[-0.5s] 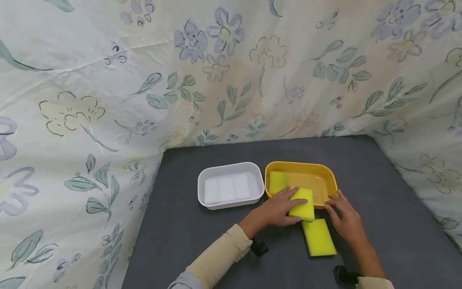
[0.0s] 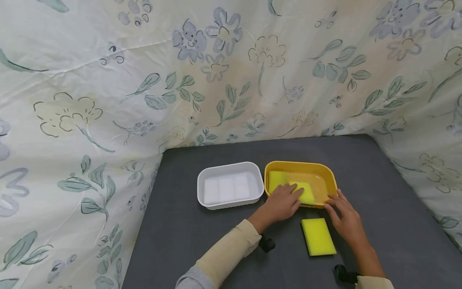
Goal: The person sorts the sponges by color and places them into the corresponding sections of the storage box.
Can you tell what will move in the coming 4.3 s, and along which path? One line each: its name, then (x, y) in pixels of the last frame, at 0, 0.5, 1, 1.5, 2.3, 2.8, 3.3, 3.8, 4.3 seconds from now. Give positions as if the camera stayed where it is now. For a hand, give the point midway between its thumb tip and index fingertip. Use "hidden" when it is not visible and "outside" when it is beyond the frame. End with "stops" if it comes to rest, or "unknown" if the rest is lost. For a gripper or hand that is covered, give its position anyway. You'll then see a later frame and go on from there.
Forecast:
yellow sponge: (302, 193) (302, 189) (302, 188) (299, 188) (298, 188) stops
left hand: (304, 197) (305, 194) (299, 190) (300, 193) (300, 193) (300, 192) (297, 193) (311, 202) (335, 252)

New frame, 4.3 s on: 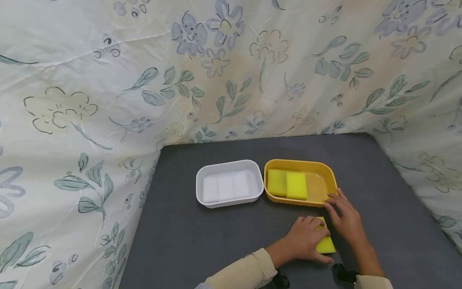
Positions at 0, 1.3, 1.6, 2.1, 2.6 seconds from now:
yellow sponge: (320, 235) (321, 198) (322, 196) (320, 189) (318, 186)
left hand: (334, 250) (325, 205) (328, 200) (325, 193) (318, 192)

